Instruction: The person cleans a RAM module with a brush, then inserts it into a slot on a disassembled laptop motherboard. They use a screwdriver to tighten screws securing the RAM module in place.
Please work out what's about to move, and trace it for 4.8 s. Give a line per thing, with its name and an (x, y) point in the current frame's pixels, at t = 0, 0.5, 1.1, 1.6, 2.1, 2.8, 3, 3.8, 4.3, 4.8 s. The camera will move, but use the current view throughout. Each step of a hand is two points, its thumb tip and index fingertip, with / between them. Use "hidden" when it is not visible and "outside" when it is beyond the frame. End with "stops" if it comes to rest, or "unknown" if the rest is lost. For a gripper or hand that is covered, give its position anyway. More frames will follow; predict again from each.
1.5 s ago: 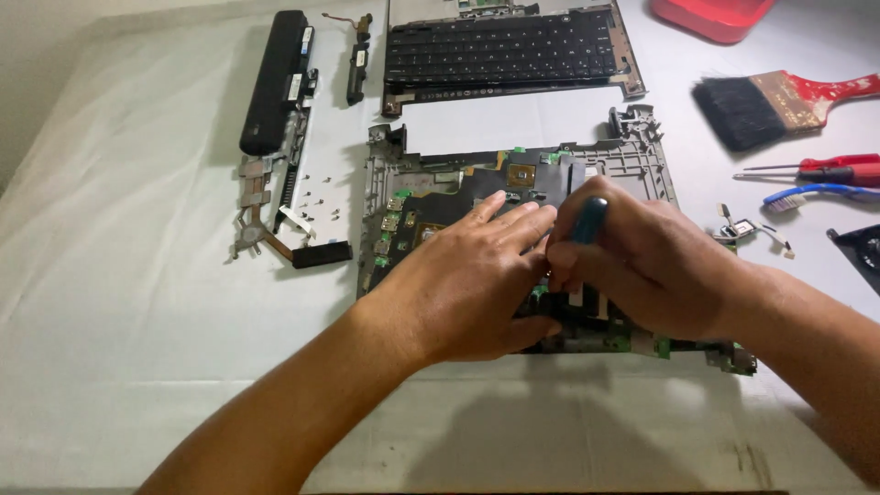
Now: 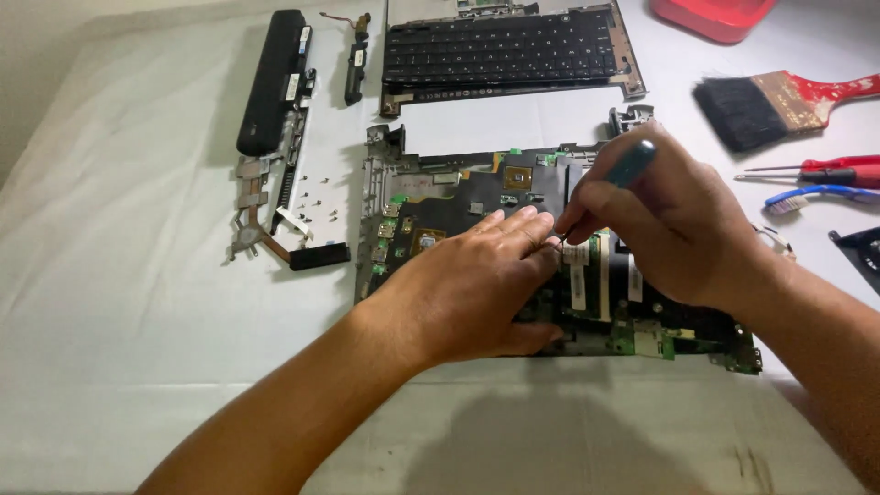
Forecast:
blue-handled screwdriver: (612, 183) (596, 198) (571, 204) (647, 153) (697, 130) (639, 174) (649, 170) (706, 229) (728, 164) (811, 83)
laptop motherboard: (545, 256) (545, 256) (545, 256) (545, 256) (545, 256) (548, 257) (548, 257) (545, 264) (549, 247) (511, 212)
left hand: (550, 337)/(557, 245) (554, 337)/(578, 228) (552, 338)/(565, 243) (557, 334)/(558, 259) (560, 347)/(568, 245) (569, 342)/(569, 229) (567, 343)/(570, 232) (584, 233)/(564, 144) (598, 155)/(560, 147) (517, 47)/(477, 70)
right hand: (587, 189)/(589, 191) (576, 213)/(573, 209) (548, 228)/(550, 208) (625, 163)/(627, 161) (657, 152)/(660, 142) (611, 190)/(611, 180) (625, 183)/(615, 172) (679, 297)/(710, 233) (695, 255)/(701, 174) (742, 88)/(766, 62)

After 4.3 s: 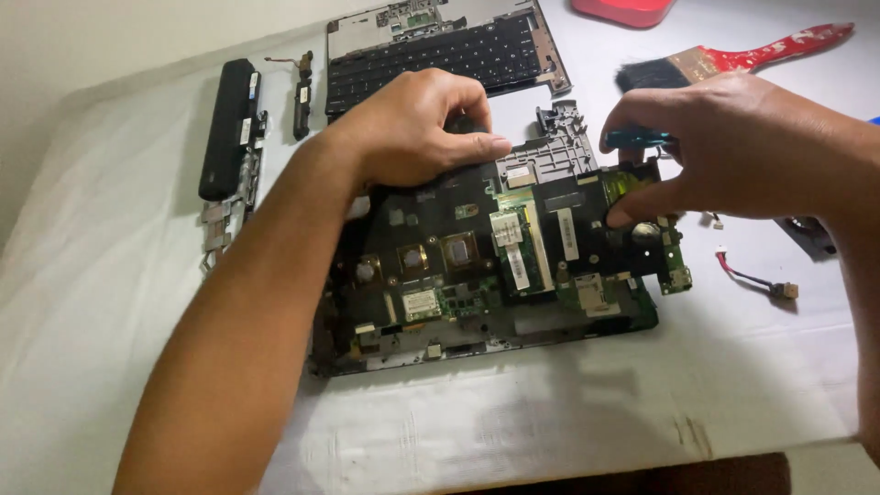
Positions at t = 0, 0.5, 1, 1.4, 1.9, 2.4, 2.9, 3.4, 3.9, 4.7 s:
blue-handled screwdriver: (638, 139) (693, 53) (550, 167) (556, 147) (564, 122) (559, 142) (565, 186) (549, 187) (567, 182) (540, 191)
laptop motherboard: (488, 241) (426, 214) (494, 307) (495, 300) (502, 268) (506, 274) (507, 272) stops
left hand: (509, 149)/(478, 146) (389, 67)/(357, 93) (401, 243)/(386, 262) (420, 256)/(398, 270) (422, 228)/(406, 244) (473, 255)/(456, 197) (483, 241)/(467, 216) (483, 237)/(461, 216) (490, 237)/(470, 206) (492, 231)/(471, 212)
right hand: (622, 228)/(620, 151) (630, 67)/(653, 39) (549, 151)/(539, 162) (541, 155)/(543, 161) (533, 148)/(543, 136) (533, 171)/(540, 127) (543, 235)/(530, 190) (529, 228)/(522, 178) (551, 219)/(526, 181) (536, 218)/(513, 179)

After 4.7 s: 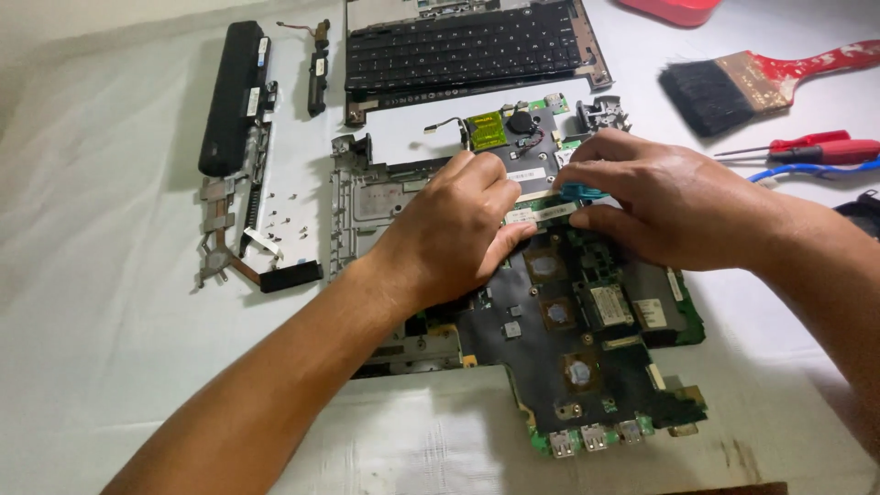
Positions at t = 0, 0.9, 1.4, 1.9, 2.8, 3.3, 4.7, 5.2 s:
blue-handled screwdriver: (583, 193) (584, 180) (582, 187) (635, 108) (617, 129) (674, 113) hidden hidden
laptop motherboard: (546, 271) (544, 267) (543, 267) (546, 273) (535, 266) (547, 249) (500, 276) (495, 275)
left hand: (530, 232)/(509, 210) (500, 239)/(512, 194) (522, 230)/(506, 203) (524, 238)/(509, 207) (518, 236)/(494, 173) (522, 214)/(491, 166) (504, 367)/(566, 203) (498, 364)/(567, 215)
right hand: (578, 221)/(553, 178) (560, 224)/(554, 175) (561, 222)/(552, 175) (625, 132)/(624, 116) (597, 159)/(613, 162) (628, 120)/(648, 117) unknown

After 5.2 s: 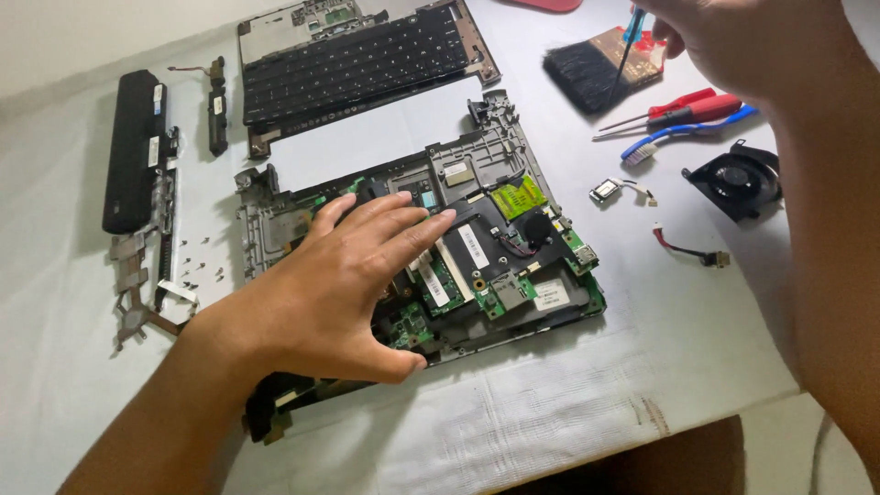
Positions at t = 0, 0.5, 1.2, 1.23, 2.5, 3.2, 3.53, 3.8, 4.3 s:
blue-handled screwdriver: hidden (775, 66) (748, 76) (748, 73) (667, 95) (658, 92) stops
laptop motherboard: (406, 282) (423, 288) stops
slim red screwdriver: (665, 107) (665, 107) (665, 107) (665, 107) (665, 107) (668, 112) (731, 50) outside (851, 93)
left hand: (419, 367)/(458, 213) (433, 375)/(463, 224) (431, 375)/(463, 233) (431, 374)/(462, 234) (425, 374)/(464, 240) stops

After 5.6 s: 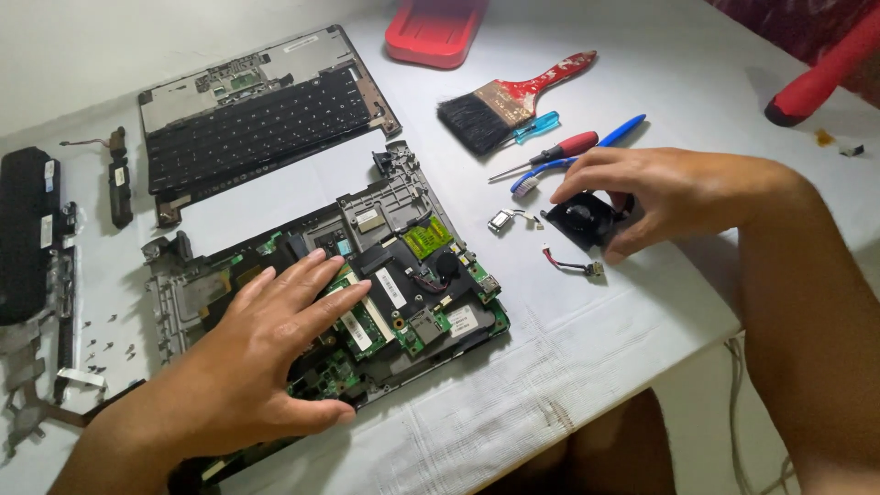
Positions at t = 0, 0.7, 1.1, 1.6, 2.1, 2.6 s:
slim red screwdriver: (622, 201) (638, 172) hidden hidden hidden (570, 129)
black cooling fan: (583, 217) (589, 198) (563, 205) stops
small silver module with cable: (500, 220) (500, 220) (500, 221) (494, 197) (494, 210) (496, 209)
right hand: (616, 261)/(553, 208) (604, 228)/(569, 177) (526, 221)/(530, 213) (525, 181)/(538, 185) (519, 189)/(536, 197) (566, 131)/(577, 89)

